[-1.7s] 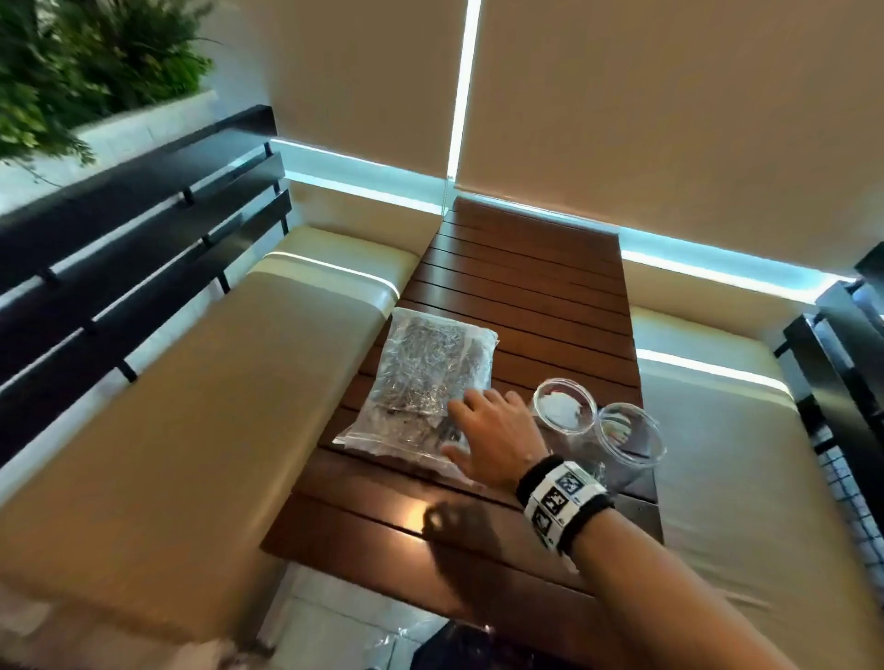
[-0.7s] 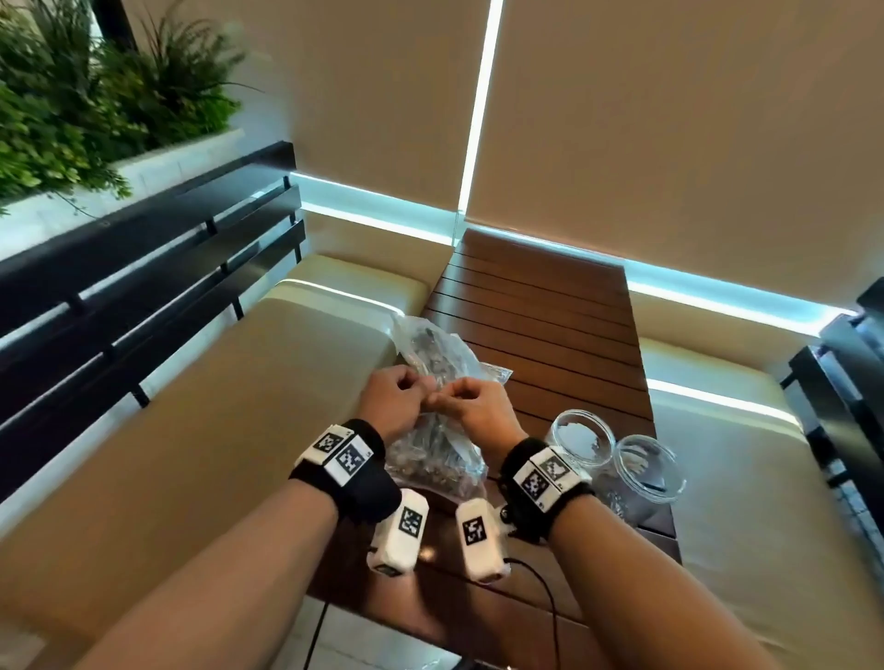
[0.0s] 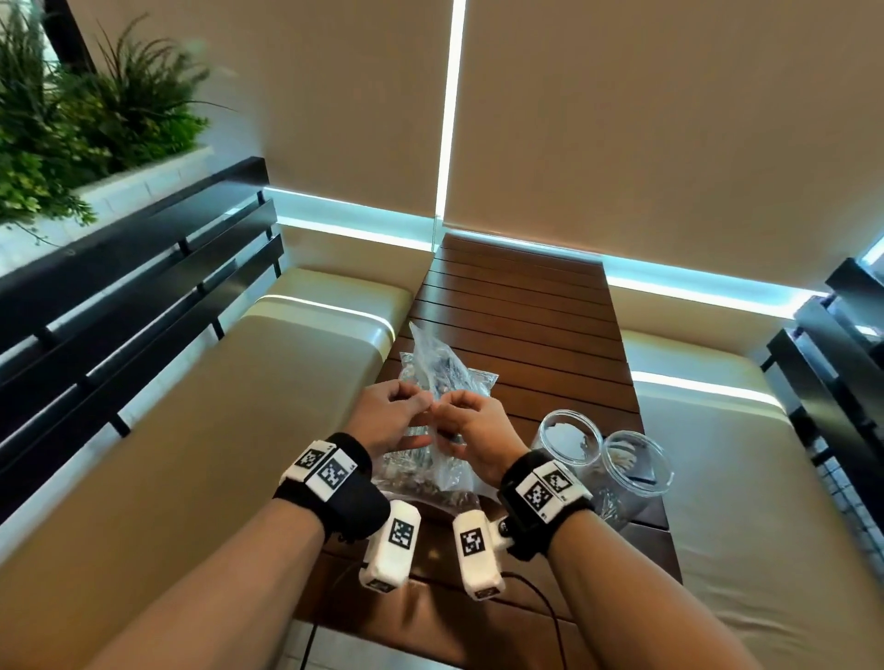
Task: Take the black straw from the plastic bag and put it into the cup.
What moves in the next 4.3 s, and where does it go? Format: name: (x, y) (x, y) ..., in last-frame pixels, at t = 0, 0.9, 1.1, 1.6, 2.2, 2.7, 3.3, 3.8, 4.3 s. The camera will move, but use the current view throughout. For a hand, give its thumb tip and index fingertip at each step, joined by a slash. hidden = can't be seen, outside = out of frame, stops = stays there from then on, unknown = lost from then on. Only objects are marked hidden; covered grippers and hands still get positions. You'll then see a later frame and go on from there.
clear plastic bag of black straws: (439, 412) (464, 436) (472, 437) (465, 435) (477, 451) (472, 413) (452, 444) (450, 450) (452, 440)
left hand: (431, 395)/(428, 400) (437, 400)/(442, 399) (470, 375)/(463, 387) (395, 383)/(395, 396) (436, 377)/(440, 397) (457, 315)/(462, 333) (427, 369)/(428, 385) (433, 381)/(437, 400) (469, 496)/(458, 414)
right hand: (432, 406)/(439, 410) (461, 393)/(460, 399) (464, 390)/(460, 395) (533, 388)/(530, 394) (442, 420)/(444, 417) (483, 410)/(464, 356) (446, 452)/(454, 438) (448, 452)/(458, 431) (476, 455)/(486, 446)

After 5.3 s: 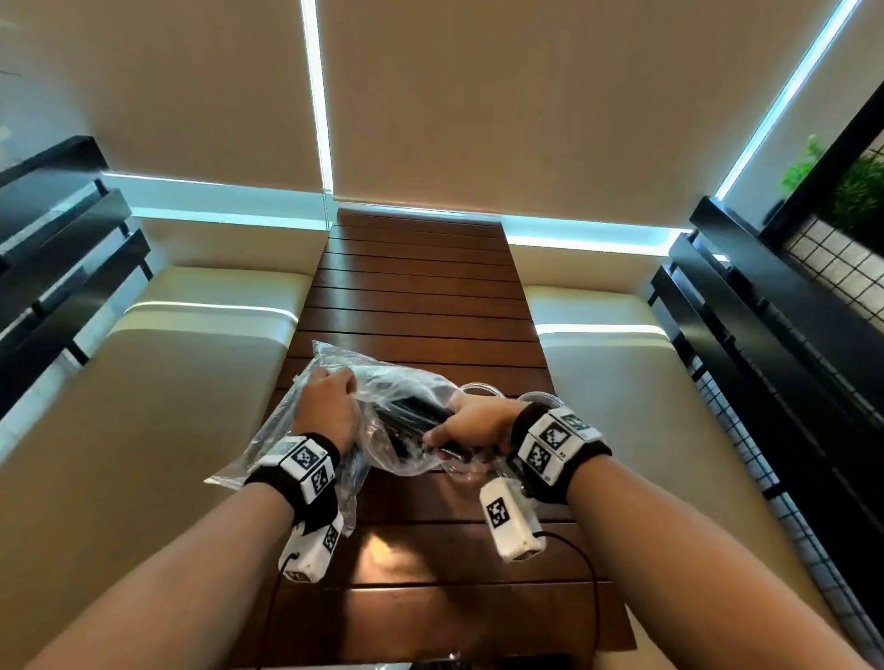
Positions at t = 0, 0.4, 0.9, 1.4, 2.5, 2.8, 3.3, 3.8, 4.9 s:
clear plastic bag of black straws: (387, 412) (373, 361) (377, 414) (395, 404) stops
transparent cup: (541, 405) (541, 405) (541, 405) (541, 405) (541, 405) (541, 405) (541, 405) (542, 452) (508, 468)
transparent cup with white patch: (478, 398) (478, 398) (478, 398) (478, 398) (478, 398) (517, 422) (502, 421) (484, 405) (469, 408)
bundle of black straws: (421, 421) (466, 370) (426, 350) (369, 349) (544, 364) (567, 396) (588, 368) (527, 446) (512, 456)
left hand: (341, 396)/(354, 393) (326, 335)/(324, 330) (344, 387)/(341, 399) (411, 340)/(390, 355) (519, 425)/(496, 368) (515, 477)/(507, 462) (504, 470)/(496, 439) (495, 471)/(483, 419) (451, 443)/(440, 446)
right hand: (427, 442)/(435, 444) (489, 403)/(491, 411) (438, 387)/(441, 391) (412, 372)/(415, 340) (574, 302)/(595, 309) (591, 348)/(609, 352) (631, 313)/(646, 320) (528, 415)/(543, 411) (494, 428)/(524, 388)

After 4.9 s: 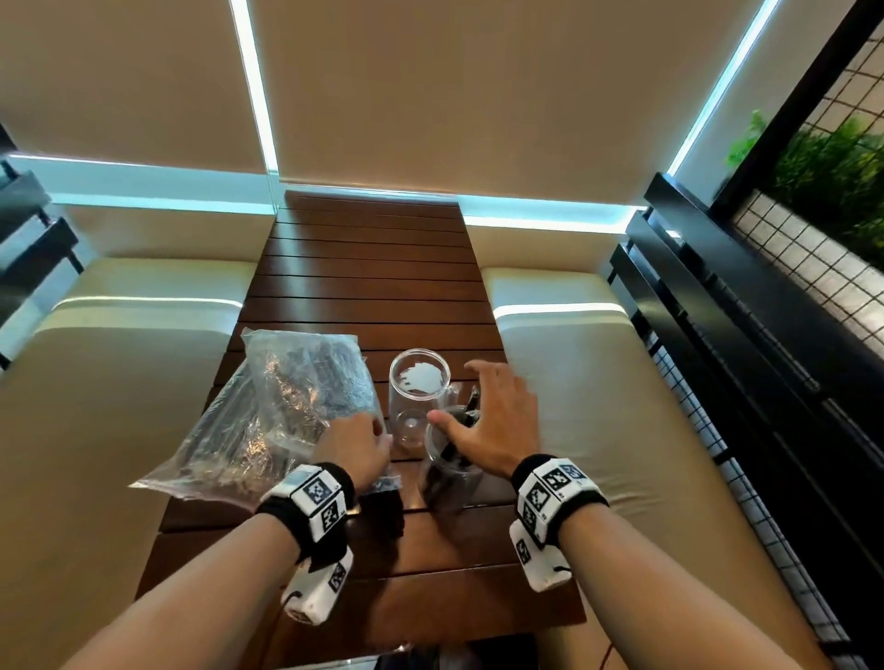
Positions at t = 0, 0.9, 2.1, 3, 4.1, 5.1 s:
clear plastic bag of black straws: (311, 394) (293, 388) (270, 375) (281, 367) (300, 388) (245, 386)
transparent cup: (450, 456) (457, 438) stops
bundle of black straws: (459, 442) (471, 428) stops
bundle of black straws: hidden hidden hidden (331, 446) (383, 391) (179, 309)
left hand: (392, 434)/(381, 437) (293, 443)/(308, 425) (284, 404)/(293, 401) (296, 405)/(301, 402) (341, 434)/(345, 382) (206, 278)/(231, 312)
right hand: (431, 416)/(465, 373) (373, 509)/(355, 476) (349, 449)/(349, 434) (338, 452)/(351, 445) (402, 457)/(410, 455) (346, 411)/(359, 407)

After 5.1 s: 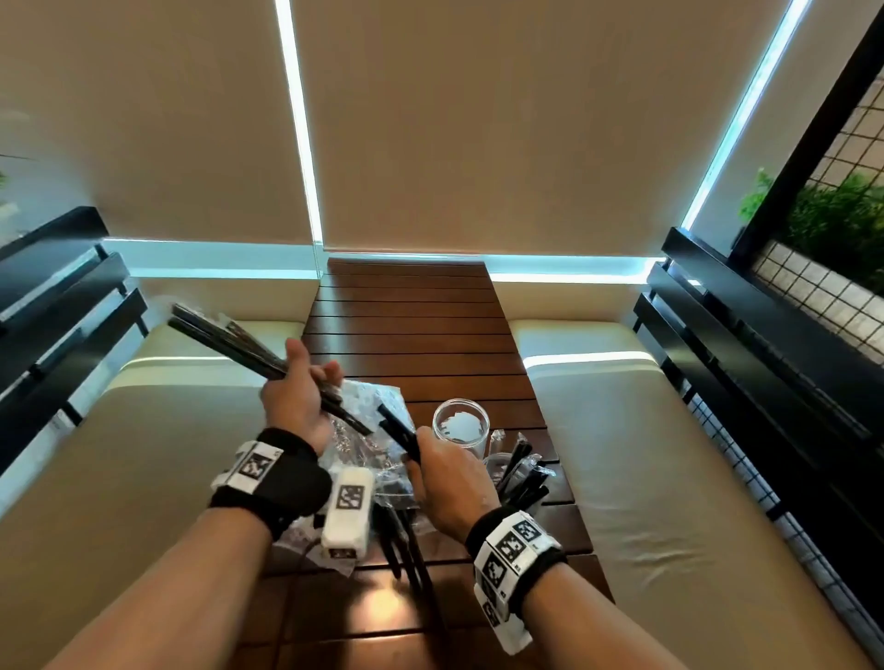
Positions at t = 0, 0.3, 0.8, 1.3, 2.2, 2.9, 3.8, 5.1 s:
transparent cup: (511, 483) (511, 483) (511, 483) (511, 483) (511, 483) hidden (500, 494) (500, 502)
bundle of black straws: (269, 366) (404, 406) (400, 380) (400, 394) (328, 359) (391, 373) (530, 444) (512, 485)
left hand: (290, 340)/(309, 368) (400, 413)/(387, 438) (411, 441)/(391, 442) (398, 440)/(383, 435) (387, 379)/(359, 393) (427, 402)/(412, 409) (478, 511)/(493, 490) (357, 507)/(343, 481)
right hand: (404, 454)/(414, 451) (419, 361)/(415, 380) (393, 349)/(385, 341) (439, 277)/(402, 301) (369, 415)/(345, 467) (470, 343)/(426, 360) (526, 372)/(541, 394) (412, 566)/(425, 533)

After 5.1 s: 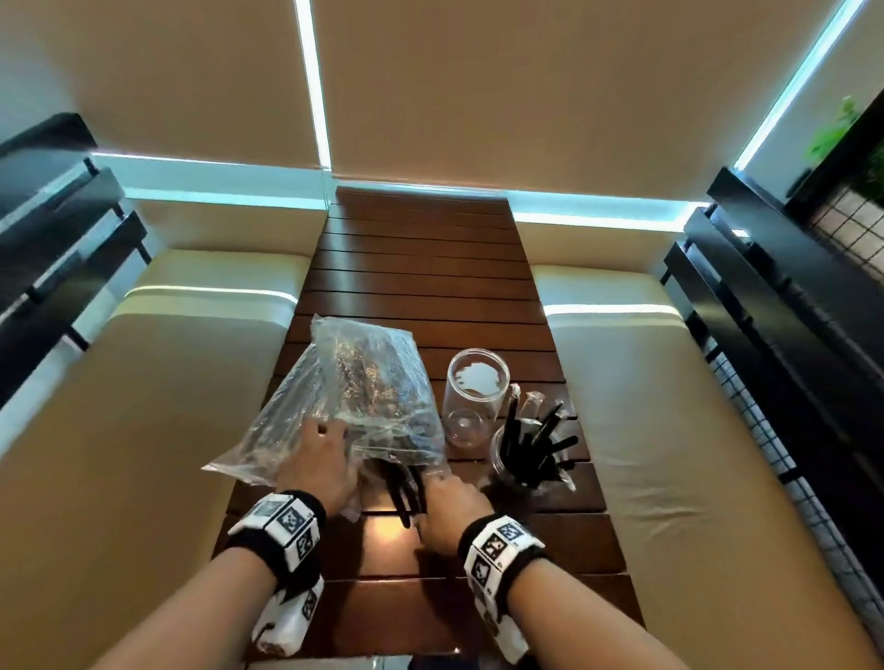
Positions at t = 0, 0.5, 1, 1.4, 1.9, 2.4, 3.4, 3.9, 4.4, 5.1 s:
clear plastic bag of black straws: (376, 387) (357, 385) (359, 370) (361, 367) (372, 361) (384, 361) (391, 371) stops
bundle of black straws: hidden hidden (381, 450) (391, 444) (406, 436) (401, 423) (304, 328) (317, 357) (266, 384) (322, 346)
left hand: (364, 458)/(350, 430) (348, 450)/(351, 454) (351, 428)/(351, 441) (349, 409)/(347, 424) (333, 375)/(336, 380) (333, 386)/(335, 383) (340, 276)/(322, 299) (372, 351)/(325, 379) (313, 381)/(276, 411) (359, 343)/(342, 365)
right hand: (420, 518)/(434, 485) (418, 487)/(423, 463) (380, 449)/(396, 441) (366, 425)/(369, 433) (401, 460)/(429, 469) (412, 473)/(439, 488) (349, 455)/(374, 461) (333, 444)/(335, 444) (364, 528)/(371, 514) (351, 385)/(351, 357)

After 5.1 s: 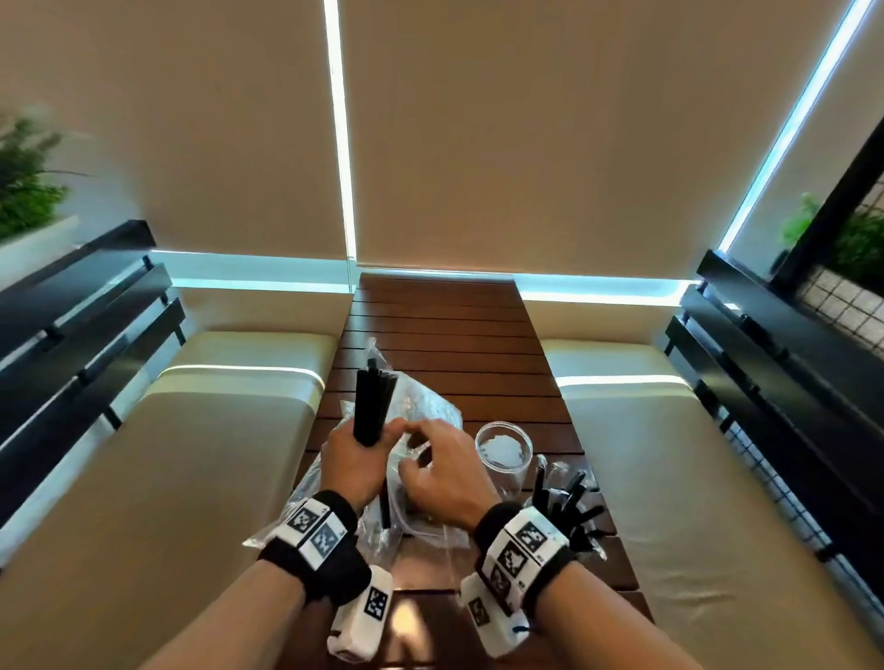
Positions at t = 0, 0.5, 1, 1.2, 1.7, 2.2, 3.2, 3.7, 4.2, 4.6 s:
clear plastic bag of black straws: (414, 428) (414, 428) (414, 428) (414, 428) (414, 428) (414, 428) (414, 428) (429, 439) (423, 447) (422, 443)
transparent cup: (555, 522) (553, 533) (550, 544) (554, 540) (551, 540) (552, 535) (543, 547) (550, 563) (556, 526) (556, 526)
bundle of black straws: (373, 421) (445, 412) (596, 443) (599, 455) (565, 463) (599, 480) hidden hidden (568, 511) (568, 511)
left hand: (406, 418)/(389, 438) (456, 434)/(460, 428) (531, 528)/(529, 516) (546, 549)/(550, 549) (531, 548)/(550, 537) (529, 544)/(537, 539) (553, 548)/(548, 545) (480, 493)/(472, 486) (393, 466)/(398, 461) (401, 455)/(408, 453)
right hand: (401, 456)/(399, 431) (417, 408)/(447, 397) (613, 396)/(633, 406) (617, 411)/(635, 417) (595, 423)/(601, 431) (634, 434)/(643, 441) (529, 468)/(532, 457) (524, 476)/(527, 468) (448, 552)/(432, 537) (417, 481)/(426, 478)

